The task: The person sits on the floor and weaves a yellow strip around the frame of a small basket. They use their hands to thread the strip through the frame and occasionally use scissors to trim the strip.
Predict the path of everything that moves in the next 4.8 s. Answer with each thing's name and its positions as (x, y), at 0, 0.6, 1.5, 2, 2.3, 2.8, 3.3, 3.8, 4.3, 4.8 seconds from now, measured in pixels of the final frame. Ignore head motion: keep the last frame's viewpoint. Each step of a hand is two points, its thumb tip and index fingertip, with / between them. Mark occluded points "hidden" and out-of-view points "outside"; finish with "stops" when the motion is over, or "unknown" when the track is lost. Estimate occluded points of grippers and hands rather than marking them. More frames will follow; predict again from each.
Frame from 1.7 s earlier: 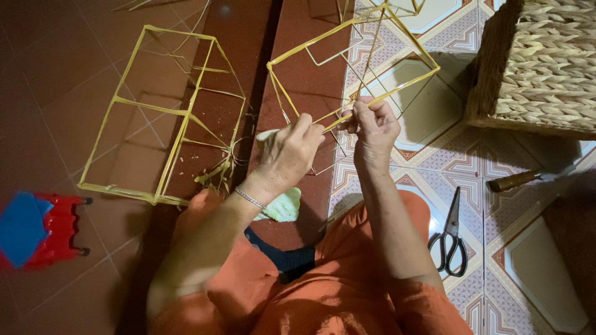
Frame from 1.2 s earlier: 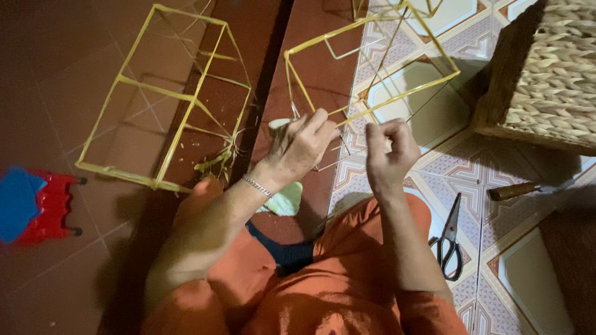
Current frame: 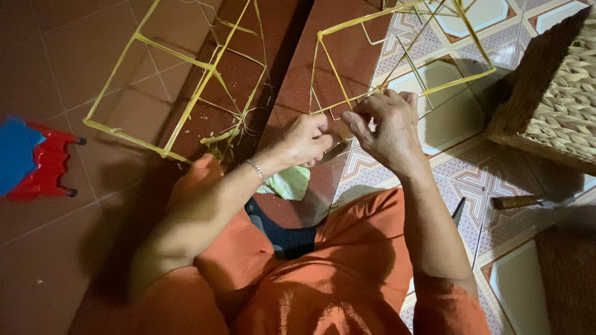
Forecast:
small bamboo stick frame with yellow tape: (400, 67) (409, 73) (377, 107) (378, 112) (378, 113) (384, 112) (388, 109) stops
roll of yellow tape: (332, 141) (411, 93) (379, 144) (341, 130) (309, 120) (270, 115) (275, 115) (280, 116) stops
left hand: (332, 138)/(326, 138) (373, 86)/(388, 98) (390, 140)/(380, 144) (345, 117)/(335, 127) (304, 107)/(301, 115) (290, 113)/(274, 108) (291, 111)/(275, 107) (300, 107)/(301, 109) (311, 135)/(317, 128) (317, 138)/(309, 138)
right hand: (344, 117)/(358, 117) (485, 65)/(485, 76) (451, 152)/(449, 156) (452, 153)/(450, 158) (454, 154)/(453, 159) (461, 154)/(458, 159) (461, 151)/(458, 157) (468, 141)/(461, 145) (472, 129)/(479, 122) (405, 135)/(409, 129)

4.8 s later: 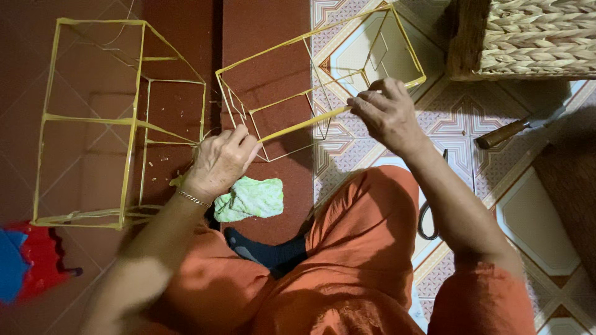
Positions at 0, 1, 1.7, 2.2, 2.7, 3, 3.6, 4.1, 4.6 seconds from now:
small bamboo stick frame with yellow tape: (319, 82) (317, 80) (319, 79) (324, 75) (328, 76) (334, 79) (336, 76) (331, 78) (329, 72)
left hand: (256, 144)/(246, 149) (256, 145)/(251, 143) (264, 146)/(256, 147) (272, 149)/(264, 147) (268, 150)/(265, 149) (276, 157)/(269, 155) (280, 145)/(271, 147) (280, 146)/(269, 144) (282, 141)/(270, 138)
right hand: (350, 109)/(351, 101) (364, 96)/(360, 89) (415, 57)/(404, 37) (418, 56)/(408, 65) (422, 55)/(420, 54) (438, 53)/(427, 55) (422, 63)/(410, 68) (405, 64)/(389, 68) (381, 71)/(369, 74)

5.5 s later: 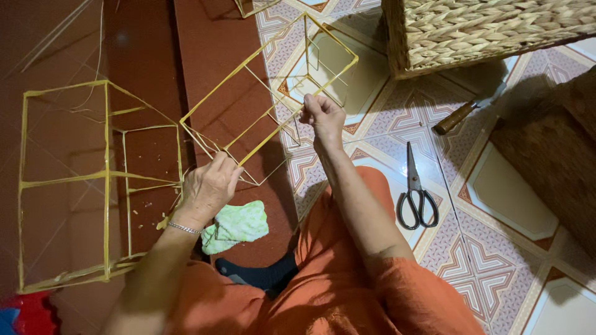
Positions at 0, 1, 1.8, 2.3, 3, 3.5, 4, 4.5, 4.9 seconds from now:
small bamboo stick frame with yellow tape: (270, 98) (273, 95) (275, 100) (275, 98) (274, 94) (273, 93) (273, 95) (266, 95) (257, 78)
roll of yellow tape: hidden hidden (192, 188) (196, 184) (197, 187) (210, 181) (221, 175) (231, 171) (205, 126)
left hand: (240, 169)/(230, 171) (243, 168)/(231, 169) (244, 171)/(234, 170) (237, 171)/(237, 170) (244, 179)/(230, 172) (228, 169)/(228, 167) (237, 165)/(232, 166) (239, 174)/(231, 183) (191, 138)/(195, 128)
right hand: (308, 94)/(307, 103) (296, 115)/(295, 125) (270, 138)/(261, 139) (255, 152)/(244, 156) (268, 131)/(268, 139) (268, 125)/(271, 135) (257, 145)/(270, 152) (228, 151)/(235, 149) (247, 70)/(250, 74)

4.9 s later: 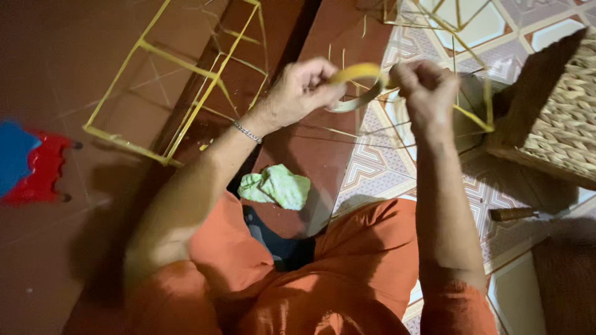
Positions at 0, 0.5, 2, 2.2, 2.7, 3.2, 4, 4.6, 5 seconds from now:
small bamboo stick frame with yellow tape: (400, 79) (376, 101) (391, 102) (391, 101) (390, 98) (398, 98) (397, 99) (404, 97) (407, 96)
roll of yellow tape: (354, 87) (426, 118) (281, 111) (285, 106) (278, 96) hidden hidden (329, 129) (320, 129)
left hand: (341, 89)/(340, 85) (425, 99)/(430, 105) (316, 103)/(280, 91) (310, 98)/(284, 94) (308, 95)/(288, 90) (328, 110)/(314, 101) (325, 103)/(331, 102) (355, 124)/(354, 122) (363, 130)/(365, 127)
right hand: (399, 68)/(396, 74) (464, 113)/(453, 123) (452, 128)/(448, 132) (453, 128)/(448, 132) (453, 130)/(449, 133) (451, 121)/(459, 123) (450, 113)/(462, 124) (468, 116)/(483, 117) (416, 112)/(405, 114)

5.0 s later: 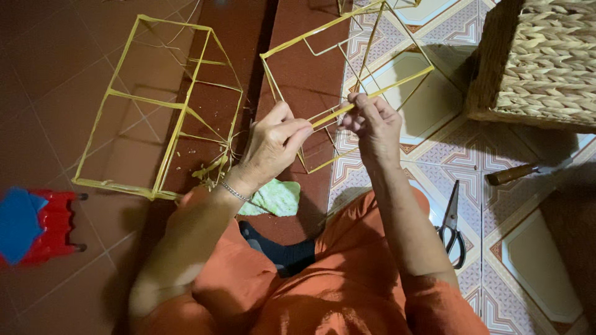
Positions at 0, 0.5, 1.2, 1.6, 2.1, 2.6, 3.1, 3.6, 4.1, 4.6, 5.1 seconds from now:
small bamboo stick frame with yellow tape: (346, 84) (350, 83) (355, 78) (347, 76) (337, 70) (343, 70) (374, 67) (338, 108) (343, 115) (342, 118) (347, 119)
roll of yellow tape: (268, 136) (257, 138) (282, 144) (288, 151) (297, 146) (297, 137) (308, 121) (385, 128) (378, 154) (330, 154) (275, 155)
left hand: (309, 128)/(310, 124) (311, 130)/(308, 127) (281, 140)/(284, 138) (297, 139)/(294, 143) (303, 134)/(290, 148) (300, 135)/(287, 152) (294, 145)/(298, 135) (374, 124)/(380, 125) (376, 149)/(375, 155) (331, 145)/(323, 153) (266, 147)/(266, 150)
right hand: (363, 97)/(354, 100) (338, 108)/(330, 115) (336, 108)/(328, 119) (335, 106)/(330, 118) (308, 118)/(309, 110) (305, 113)/(312, 109) (347, 83)/(352, 80) (432, 116)/(431, 116) (423, 142)/(426, 142) stops

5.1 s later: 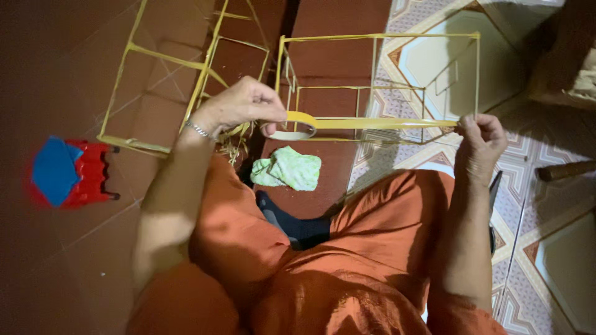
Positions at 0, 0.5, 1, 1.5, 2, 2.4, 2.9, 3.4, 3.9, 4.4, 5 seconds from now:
small bamboo stick frame with yellow tape: (378, 88) (378, 88) (385, 82) (380, 82) (380, 82) (379, 82) (376, 82) (379, 79) (377, 82) (369, 80) (370, 72)
roll of yellow tape: (292, 126) (267, 128) (254, 122) (251, 115) (255, 109) (256, 114) (258, 121) (257, 123) (265, 116) (274, 118) hidden
left hand: (282, 116)/(283, 119) (281, 119)/(267, 120) (273, 110)/(253, 112) (272, 106)/(256, 107) (274, 101)/(275, 85) (269, 106)/(279, 104) (281, 103)/(271, 102) (281, 98)/(269, 96) (281, 100)/(284, 93) (284, 107)/(285, 102) (291, 110)/(283, 110)
right hand: (468, 118)/(472, 120) (468, 119)/(471, 121) (470, 118)/(473, 122) (469, 117)/(472, 121) (469, 117)/(471, 122) (466, 117)/(481, 116) (466, 116)/(480, 115) (465, 114)/(478, 116) (465, 115)/(480, 116) (388, 114)/(393, 106) (418, 99)/(423, 93)

